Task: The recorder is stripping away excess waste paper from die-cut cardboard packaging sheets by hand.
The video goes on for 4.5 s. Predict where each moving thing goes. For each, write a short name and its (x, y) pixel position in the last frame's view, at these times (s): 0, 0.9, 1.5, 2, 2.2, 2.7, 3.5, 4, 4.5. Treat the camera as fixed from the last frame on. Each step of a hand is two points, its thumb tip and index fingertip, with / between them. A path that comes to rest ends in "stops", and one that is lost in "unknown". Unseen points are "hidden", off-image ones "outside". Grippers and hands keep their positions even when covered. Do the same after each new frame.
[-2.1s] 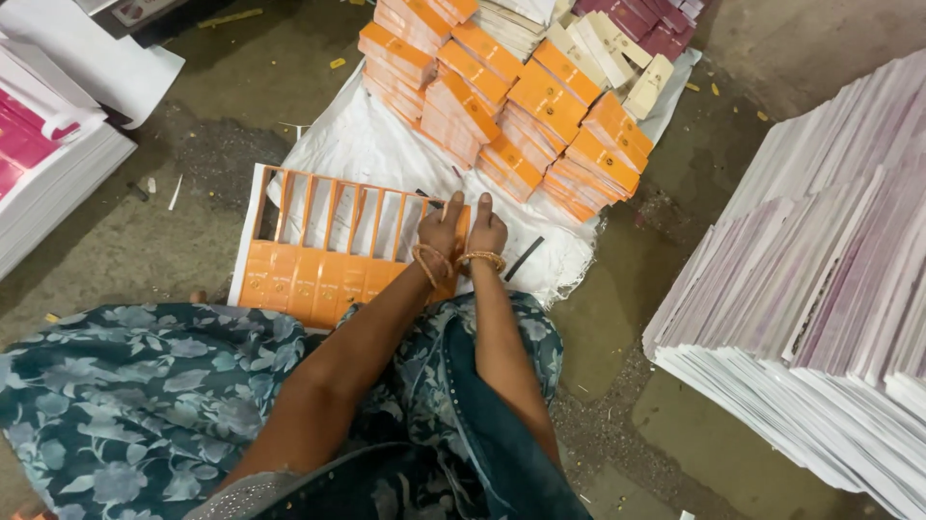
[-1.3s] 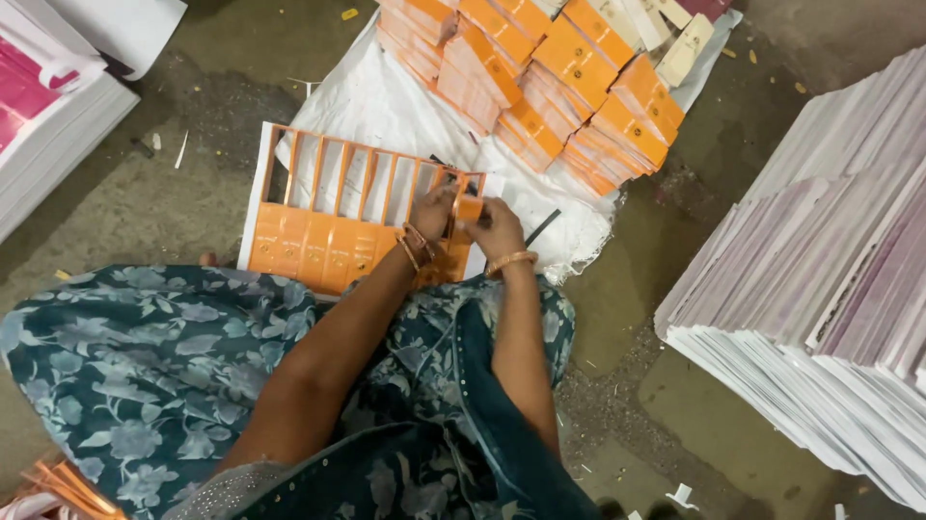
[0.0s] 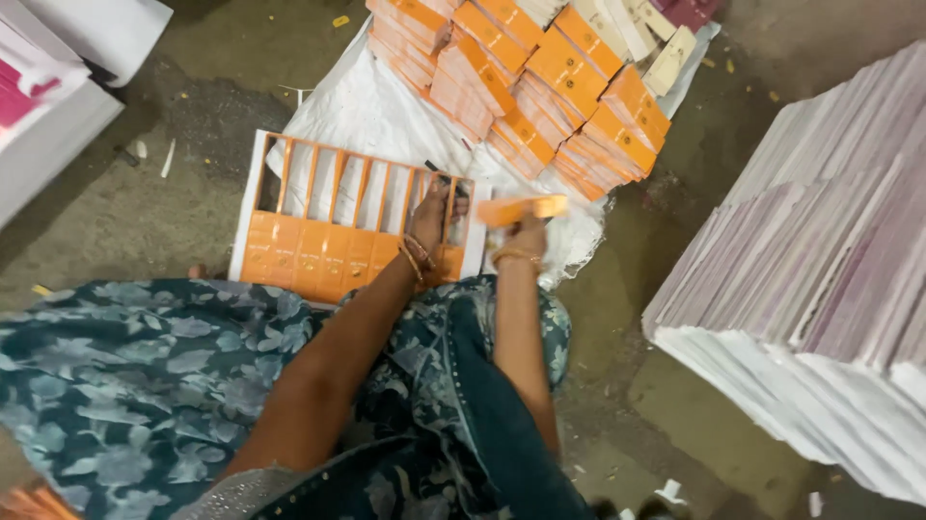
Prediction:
orange die-cut sheet stack: (357, 225) (375, 240) (375, 240) (375, 240) (375, 240) (375, 240) (369, 229) (382, 236) (355, 239)
bundle of orange carton blanks: (521, 209) (511, 182) (524, 172) (538, 168) (548, 165) (537, 160) hidden hidden hidden
left hand: (444, 184)/(465, 196) (467, 173)/(486, 174) (516, 162)/(509, 175) (502, 142)/(492, 152) (519, 150)/(506, 159) (508, 180)/(508, 176) (318, 223)/(260, 196) (321, 208)/(309, 223) (307, 202)/(305, 233)
right hand: (531, 204)/(526, 205) (499, 190)/(496, 190) (541, 202)/(541, 200) (573, 176)/(570, 187) (569, 173)/(565, 191) (553, 166)/(554, 186) (394, 225)/(394, 213) (350, 237)/(360, 221) (344, 224)/(369, 236)

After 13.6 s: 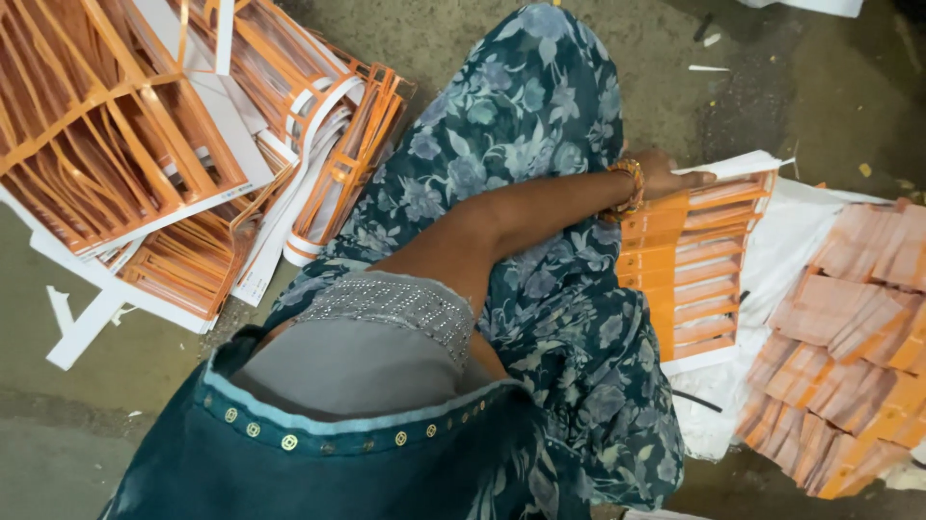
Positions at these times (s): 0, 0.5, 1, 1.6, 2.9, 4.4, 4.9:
orange die-cut sheet stack: (684, 267) (669, 271) (674, 276) (703, 302) (707, 310) (695, 311) (670, 275)
bundle of orange carton blanks: hidden hidden hidden (675, 259) (707, 271) (781, 420) (818, 419)
left hand: (708, 180)/(661, 188) (696, 189)/(651, 195) (699, 203)/(661, 214) (715, 227)/(669, 234) (718, 226)/(671, 220) (687, 242)/(698, 200) (634, 249)/(631, 211)

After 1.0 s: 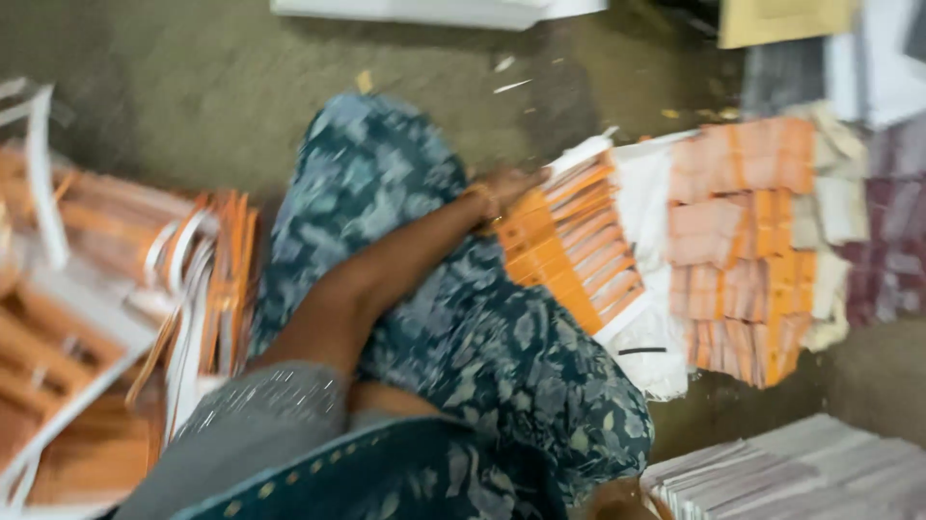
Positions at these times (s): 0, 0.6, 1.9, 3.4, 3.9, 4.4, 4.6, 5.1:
orange die-cut sheet stack: (561, 241) (593, 253) (599, 258) (582, 264) (558, 241) (548, 285) (554, 282) (534, 204)
bundle of orange carton blanks: hidden (548, 228) (574, 228) (700, 323) (731, 308) hidden hidden hidden
left hand: (548, 173)/(530, 193) (570, 187)/(543, 207) (571, 186)/(539, 195) (546, 211)/(540, 173) (518, 232)/(502, 201) (514, 247)/(495, 226) (521, 247)/(501, 225) (509, 165)/(486, 189)

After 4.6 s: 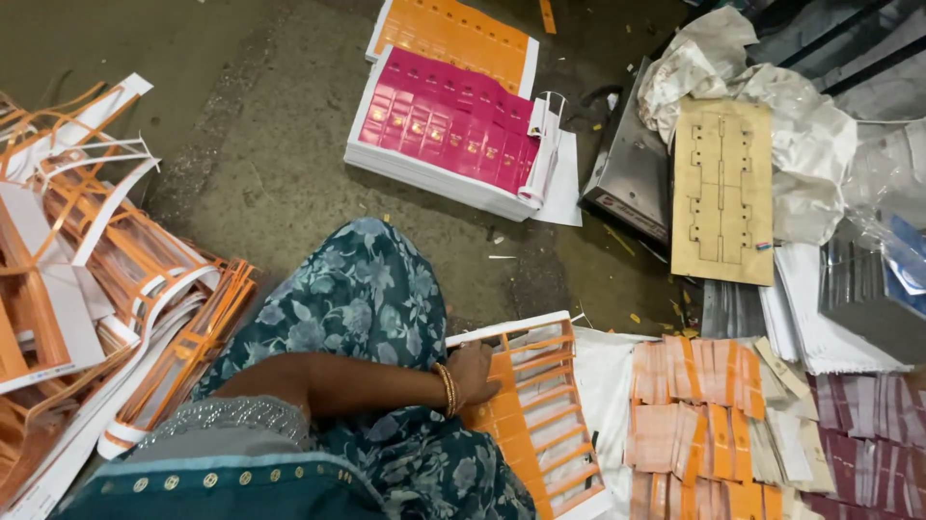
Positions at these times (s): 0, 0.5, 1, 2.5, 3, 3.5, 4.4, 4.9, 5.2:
orange die-cut sheet stack: (521, 425) (515, 348) (526, 374) (528, 379) (543, 390) (551, 397) (552, 390) (547, 389) (556, 393)
bundle of orange carton blanks: hidden hidden (492, 364) (551, 414) (695, 518) (713, 514) hidden hidden hidden
left hand: (497, 383)/(484, 360) (500, 310)/(478, 327) (526, 338)/(510, 340) (512, 326)/(497, 343) (515, 365)/(515, 331) (521, 364)/(524, 339) (535, 396)/(532, 387) (525, 373)/(502, 344) (540, 374)/(508, 360)
right hand: (644, 309)/(640, 300) (622, 402)/(623, 389) (500, 358)/(530, 347) (569, 445)/(566, 439) outside outside (554, 379)/(550, 391) (547, 379)/(549, 391) (563, 383)/(566, 390)

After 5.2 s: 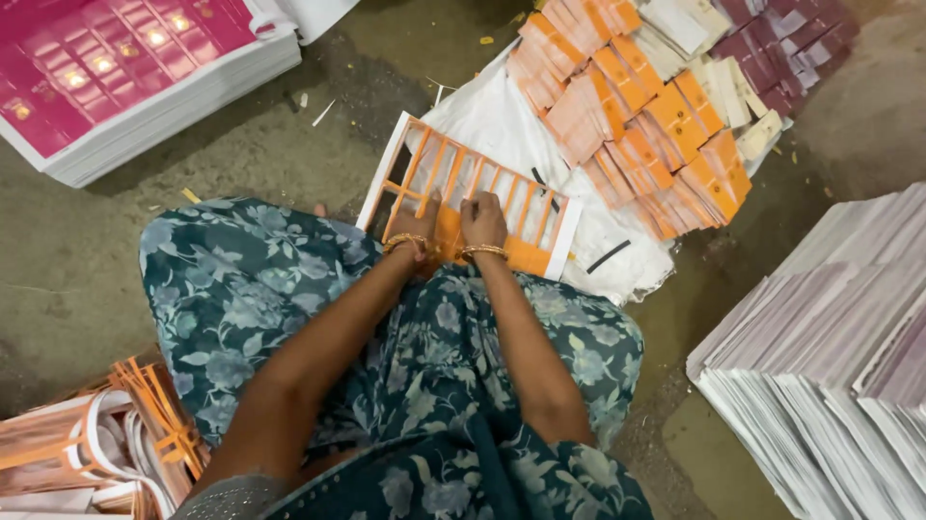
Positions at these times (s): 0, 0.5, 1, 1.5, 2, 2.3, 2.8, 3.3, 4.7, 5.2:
orange die-cut sheet stack: (469, 211) (454, 214) (452, 204) (449, 214) (460, 216) (457, 221) (459, 210) (461, 207) (450, 205) (455, 197)
bundle of orange carton blanks: (446, 231) (432, 239) (426, 240) (424, 246) (427, 247) (427, 248) (426, 233) (434, 231) (421, 231) (417, 221)
left hand: (442, 212)/(414, 226) (427, 185)/(412, 211) (416, 183)/(416, 216) (428, 181)/(412, 215) (426, 203)/(416, 198) (416, 187)/(406, 209) (415, 194)/(416, 198) (424, 185)/(432, 212) (422, 190)/(419, 212) (413, 196)/(427, 204)
right hand: (464, 199)/(473, 201) (455, 202)/(467, 204) (453, 195)/(461, 197) (449, 194)/(458, 200) (449, 197)/(459, 198) (453, 200)/(465, 199) (421, 218)/(437, 209) (429, 221)/(430, 223) (418, 228)/(426, 208) (415, 213)/(430, 225)

